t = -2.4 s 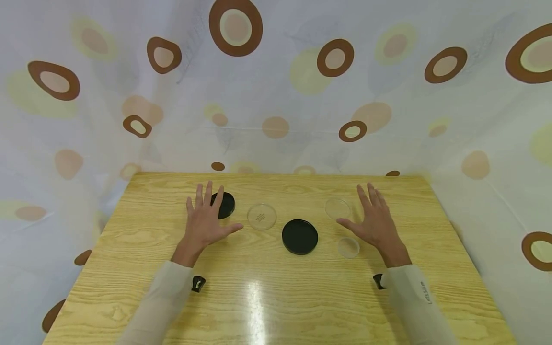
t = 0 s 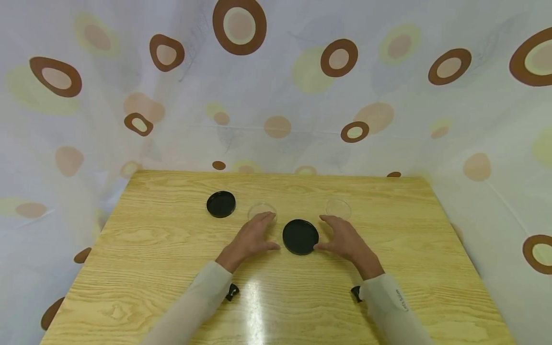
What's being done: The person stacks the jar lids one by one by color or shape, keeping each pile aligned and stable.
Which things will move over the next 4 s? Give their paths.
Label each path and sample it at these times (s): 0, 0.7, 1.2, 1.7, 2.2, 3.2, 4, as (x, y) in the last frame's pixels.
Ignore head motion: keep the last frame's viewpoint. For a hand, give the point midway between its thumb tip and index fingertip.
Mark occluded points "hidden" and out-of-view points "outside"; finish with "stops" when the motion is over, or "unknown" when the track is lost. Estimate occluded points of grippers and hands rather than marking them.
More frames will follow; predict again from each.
large black jar lid: (301, 237) (301, 237) (301, 237) (300, 236) (299, 236) (283, 240) (267, 250)
left hand: (284, 228) (292, 233) (293, 234) (294, 233) (291, 233) (277, 237) (263, 247)
right hand: (322, 229) (320, 234) (318, 237) (316, 235) (315, 235) (300, 239) (283, 247)

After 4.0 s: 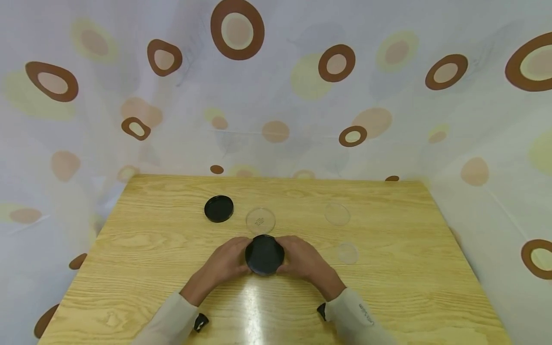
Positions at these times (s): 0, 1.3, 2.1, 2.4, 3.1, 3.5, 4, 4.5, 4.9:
large black jar lid: (265, 255) (255, 267) stops
left hand: (260, 252) (252, 262) (246, 263) (244, 261) (233, 240) (229, 229) (222, 216) (218, 208) (218, 208)
right hand: (281, 253) (274, 263) (274, 263) (274, 258) (264, 236) (259, 224) (253, 208) (248, 203) (244, 205)

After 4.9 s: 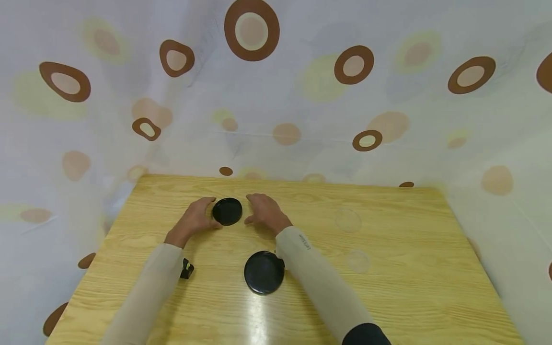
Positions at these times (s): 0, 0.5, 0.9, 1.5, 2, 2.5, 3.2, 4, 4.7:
small black jar lid: (227, 212) (227, 211) (227, 212) (228, 211) (228, 211) (229, 212) (234, 214) (246, 226) (254, 238)
left hand: (227, 210) (226, 212) (228, 212) (230, 211) (230, 210) (231, 212) (235, 215) (246, 226) (254, 238)
right hand: (252, 208) (246, 212) (246, 214) (246, 213) (246, 212) (247, 212) (250, 212) (261, 224) (267, 237)

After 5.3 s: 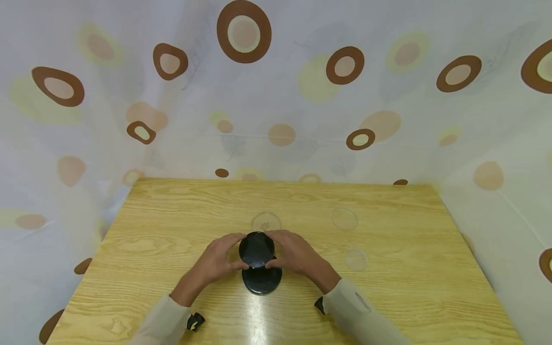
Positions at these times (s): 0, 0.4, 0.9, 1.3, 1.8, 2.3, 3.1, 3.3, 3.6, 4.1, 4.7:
small black jar lid: (256, 249) (260, 259) (261, 269) stops
left hand: (255, 248) (258, 256) (260, 266) (260, 267) (259, 268) (259, 268) (258, 253) (257, 247) (258, 240) (257, 233) (259, 226)
right hand: (270, 246) (274, 256) (275, 265) (277, 266) (277, 267) (279, 266) (288, 249) (290, 244) (292, 238) (292, 228) (288, 224)

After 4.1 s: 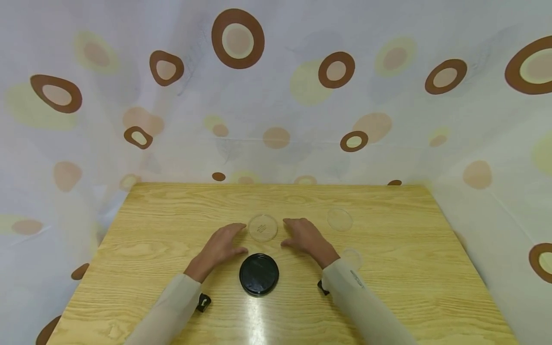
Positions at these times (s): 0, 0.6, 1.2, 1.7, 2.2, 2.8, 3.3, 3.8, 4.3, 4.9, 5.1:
large clear jar lid: (263, 227) (263, 227) (263, 227) (263, 228) (266, 229) (272, 231) (281, 234) (289, 240) (295, 248) (301, 259) (302, 262)
left hand: (254, 235) (256, 229) (259, 229) (261, 227) (264, 228) (270, 229) (278, 232) (285, 238) (292, 245) (297, 254) (299, 257)
right hand: (289, 230) (285, 226) (280, 225) (280, 227) (283, 226) (289, 229) (296, 232) (303, 238) (310, 245) (315, 255) (316, 258)

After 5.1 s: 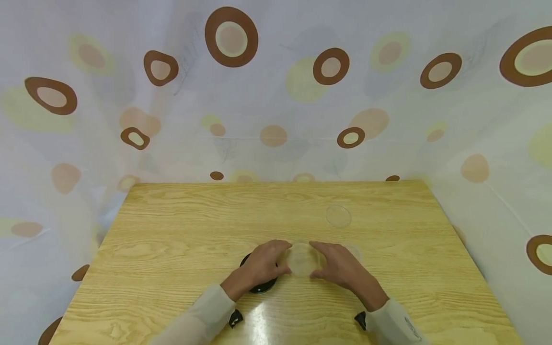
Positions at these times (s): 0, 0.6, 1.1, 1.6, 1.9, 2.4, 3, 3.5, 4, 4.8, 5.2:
large clear jar lid: (301, 259) (304, 267) (306, 272) stops
left hand: (298, 254) (300, 262) (301, 268) (302, 269) (301, 270) (299, 265) (300, 249) (309, 237) (314, 224) (324, 214) (328, 213)
right hand: (315, 255) (317, 263) (319, 269) (319, 271) (320, 271) (329, 265) (342, 249) (346, 236) (353, 226) (355, 218) (352, 216)

